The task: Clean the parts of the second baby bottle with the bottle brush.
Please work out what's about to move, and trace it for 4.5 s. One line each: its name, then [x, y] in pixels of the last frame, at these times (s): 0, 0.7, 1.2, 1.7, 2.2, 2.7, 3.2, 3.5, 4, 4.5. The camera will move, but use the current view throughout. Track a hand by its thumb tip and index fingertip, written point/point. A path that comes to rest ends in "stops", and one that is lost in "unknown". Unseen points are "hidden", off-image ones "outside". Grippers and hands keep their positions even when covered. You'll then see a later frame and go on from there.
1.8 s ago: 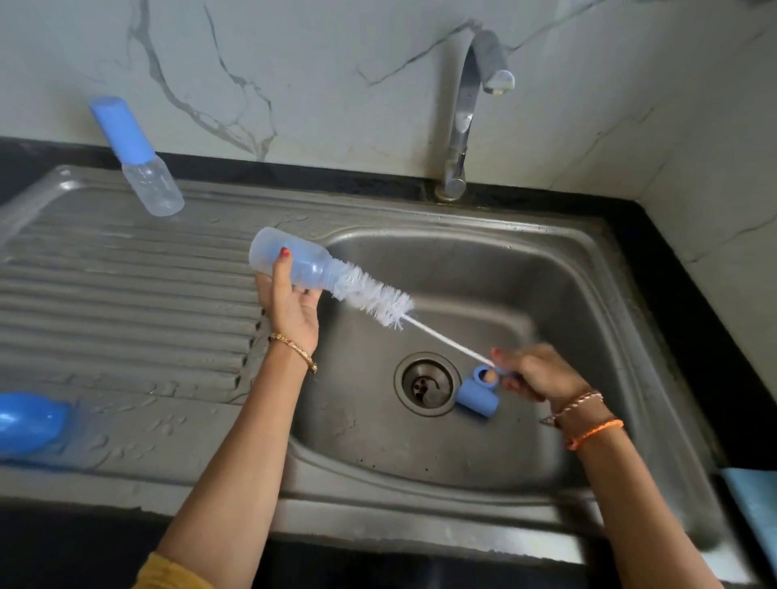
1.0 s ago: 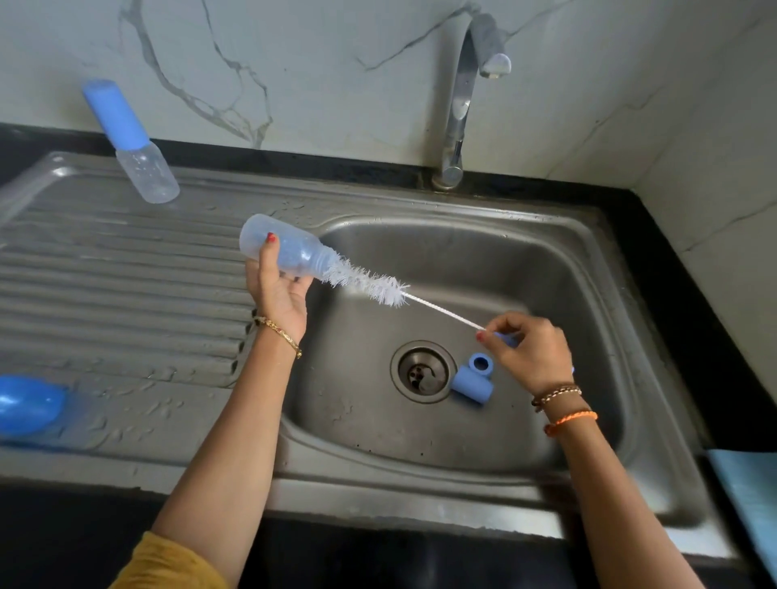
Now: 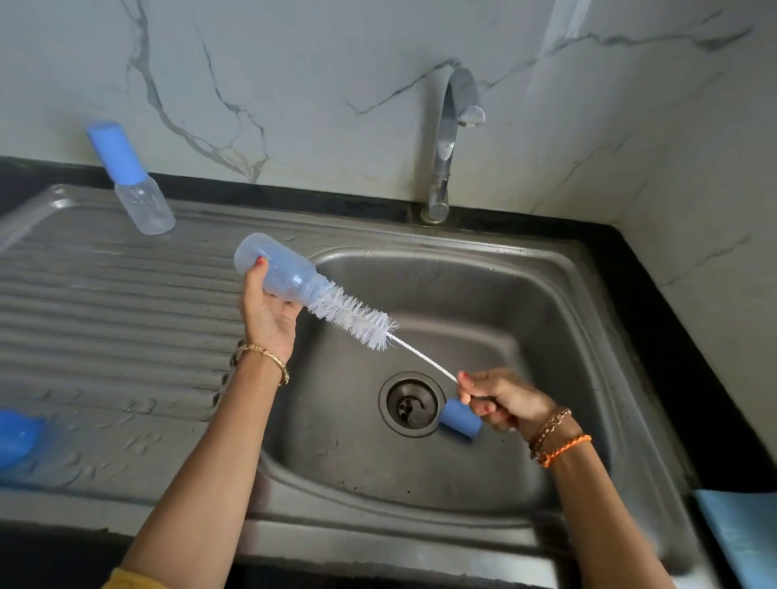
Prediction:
blue and white bottle brush: [374, 329] [435, 303] [452, 266] [394, 267] [387, 269] [381, 274] [394, 265] [388, 274] [383, 288] [395, 280]
clear baby bottle body: [279, 270] [302, 247] [281, 238] [323, 275] [339, 284] [340, 281] [357, 297] [347, 290] [342, 298] [361, 304]
left hand: [264, 258]/[274, 253] [290, 228]/[285, 239] [272, 219]/[261, 225] [330, 280]/[299, 270] [329, 278]/[312, 266] [350, 289]/[333, 267] [358, 293]/[342, 280] [350, 298]/[334, 272] [331, 282]/[322, 281] [359, 298]/[348, 288]
right hand: [454, 373]/[465, 398] [511, 337]/[534, 368] [514, 331]/[516, 360] [448, 361]/[428, 361] [441, 367]/[420, 355] [436, 369]/[419, 362] [438, 367]/[423, 365] [433, 369]/[417, 369] [437, 378]/[422, 379] [441, 373]/[427, 374]

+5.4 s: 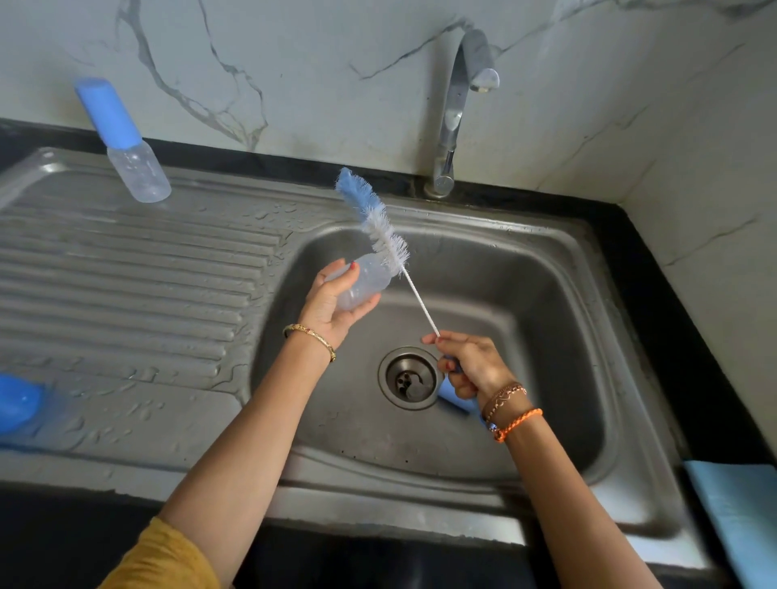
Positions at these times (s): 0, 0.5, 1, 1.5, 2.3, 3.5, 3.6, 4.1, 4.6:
blue and white bottle brush: [395, 254] [386, 265] [371, 247] [390, 246] [429, 240] [466, 237] [466, 231] [464, 237] [444, 234]
clear baby bottle body: [362, 281] [351, 281] [382, 277] [369, 278] [382, 322] [373, 383] stops
blue screw ring: hidden hidden hidden hidden [469, 371] [469, 371] [469, 371] [473, 368] [350, 236]
left hand: [358, 266]/[348, 265] [345, 265]/[351, 271] [385, 302]/[370, 270] [369, 312]/[354, 265] [377, 342]/[365, 306] [459, 382]/[459, 344] [478, 374]/[464, 353] [479, 370]/[467, 364] [334, 231]/[344, 232]
right hand: [436, 343]/[422, 344] [436, 352]/[422, 353] [425, 338]/[409, 341] [444, 339]/[427, 339] [485, 313]/[476, 315] [525, 301]/[521, 317] [522, 299]/[518, 315] [517, 297]/[513, 314] [504, 291]/[519, 325]

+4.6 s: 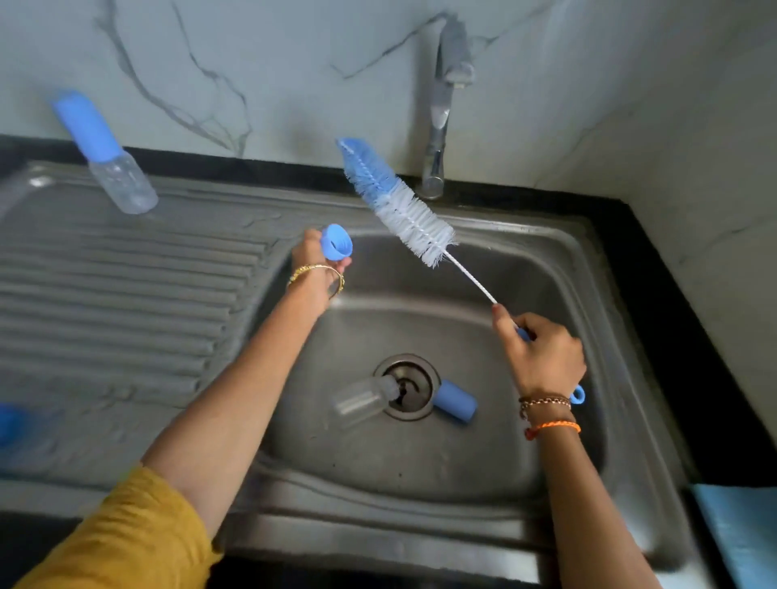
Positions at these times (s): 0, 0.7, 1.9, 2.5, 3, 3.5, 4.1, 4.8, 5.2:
blue and white bottle brush: [431, 239] [381, 275] [382, 286] [387, 284] [387, 275] [408, 271] [394, 282] [412, 271] [414, 272]
blue screw ring: [336, 243] [266, 204] [279, 206] [292, 207] [285, 210] [295, 197] [293, 208] [358, 291] [348, 354]
left hand: [320, 238]/[330, 239] [249, 180]/[274, 197] [258, 188]/[281, 186] [269, 192]/[290, 190] [265, 190]/[284, 192] [275, 174]/[294, 175] [283, 188]/[289, 188] [349, 267]/[359, 282] [363, 370]/[351, 347]
right hand: [493, 299]/[512, 333] [459, 323]/[487, 356] [457, 339]/[455, 367] [465, 333]/[466, 359] [471, 327]/[470, 351] [486, 325]/[477, 336] [466, 333]/[467, 352] [452, 336]/[447, 350] [456, 336]/[449, 345]

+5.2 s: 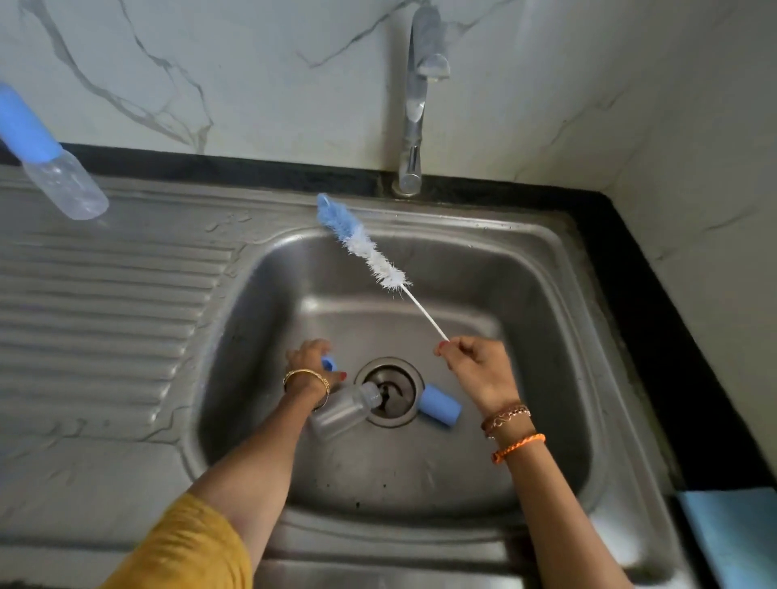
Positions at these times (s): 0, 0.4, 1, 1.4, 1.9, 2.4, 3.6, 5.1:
blue and white bottle brush: [392, 277] [391, 274] [392, 276] [401, 260] [366, 281] [376, 271] [378, 288] [386, 259]
clear bottle nipple: [392, 395] [392, 395] [343, 312] [299, 237] [236, 193] [251, 175] [251, 187] [251, 194]
left hand: [344, 377]/[331, 353] [380, 343]/[376, 328] [399, 383]/[393, 373] [290, 233]/[292, 220] [231, 184]/[223, 173] [241, 160]/[248, 159] [239, 167]/[244, 153] [247, 168]/[250, 172]
right hand: [438, 344]/[431, 353] [449, 330]/[442, 343] [453, 327]/[451, 337] [458, 313]/[460, 328] [437, 328]/[447, 343] [446, 321]/[464, 364] [429, 357]/[458, 381] [482, 315]/[488, 341]

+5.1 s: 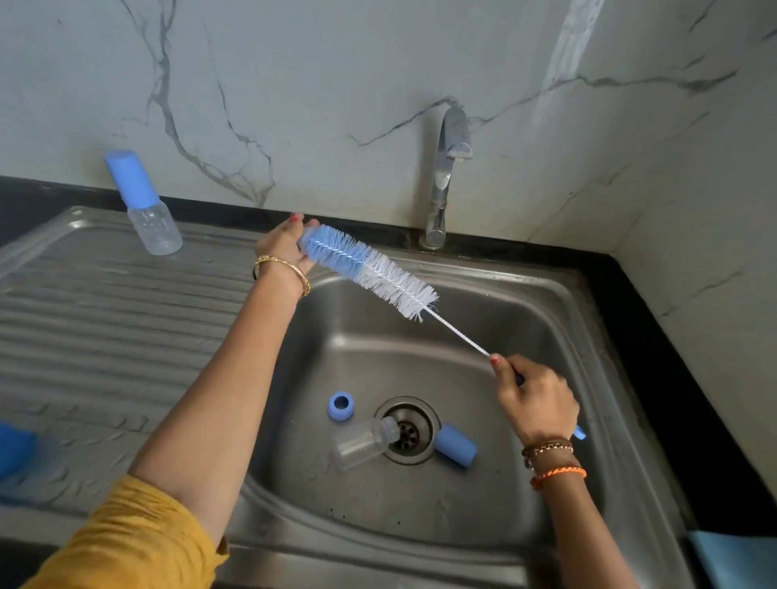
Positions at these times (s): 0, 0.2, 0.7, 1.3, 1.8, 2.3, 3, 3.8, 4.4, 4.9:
blue and white bottle brush: [413, 298] [389, 310] [464, 289] [429, 312] [409, 326] [447, 312] [436, 298] [372, 329] [397, 315] [386, 315]
clear bottle nipple: [306, 238] [295, 218] [282, 252] hidden hidden hidden [366, 380] stops
blue bottle cap: [455, 446] [455, 446] [455, 446] [455, 446] [455, 446] [455, 446] [371, 314] [300, 252] [304, 272] [296, 258]
left hand: [305, 218]/[307, 222] [279, 200]/[288, 197] [265, 236]/[274, 237] [396, 381]/[393, 383] [361, 360]/[369, 361] [457, 452]/[471, 420] [380, 296]/[368, 302] [311, 240]/[298, 227] [301, 251]/[298, 261] [291, 239]/[284, 247]
right hand: [497, 351]/[503, 376] [460, 368]/[478, 402] [504, 362]/[515, 399] [488, 360]/[493, 404] [479, 366]/[482, 405] [498, 355]/[511, 390] [505, 364]/[500, 371] [454, 400]/[441, 408] [507, 352]/[507, 356] [473, 378]/[478, 378]

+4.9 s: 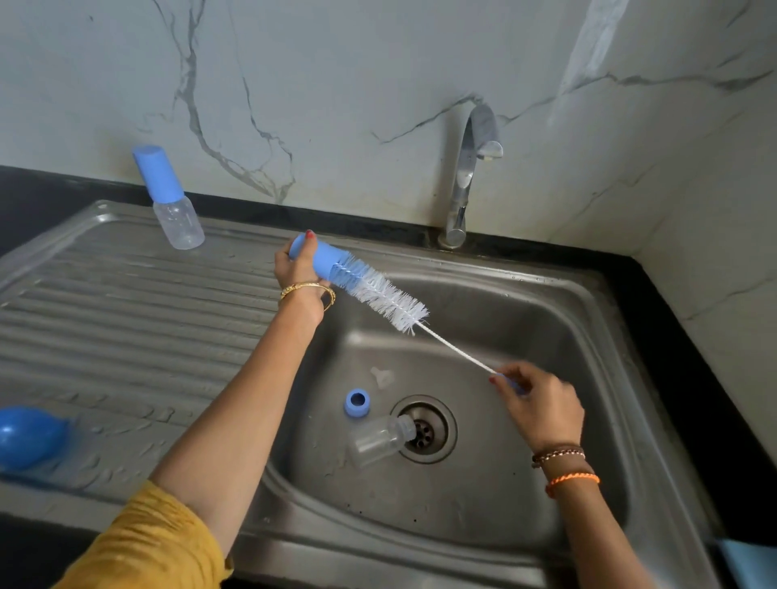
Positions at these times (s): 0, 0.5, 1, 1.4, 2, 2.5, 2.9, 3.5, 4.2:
blue and white bottle brush: [407, 313] [395, 316] [391, 312] [404, 322] [405, 316] [403, 311] [441, 298] [454, 307] [450, 313]
blue bottle cap: [318, 255] [312, 247] [316, 235] [319, 263] [320, 269] [297, 238] [357, 286] [448, 461] [437, 446]
left hand: [314, 235]/[307, 244] [312, 231]/[306, 232] [311, 218]/[308, 222] [320, 243]/[310, 245] [317, 250]/[314, 256] [282, 218]/[292, 226] [356, 256]/[353, 275] [458, 470]/[456, 438] [446, 451]/[429, 423]
right hand: [494, 379]/[499, 379] [477, 374]/[484, 396] [462, 380]/[456, 412] [491, 370]/[484, 386] [496, 362]/[492, 377] [469, 375]/[487, 404] [500, 364]/[512, 398] [518, 360]/[518, 394] [520, 363]/[527, 400]

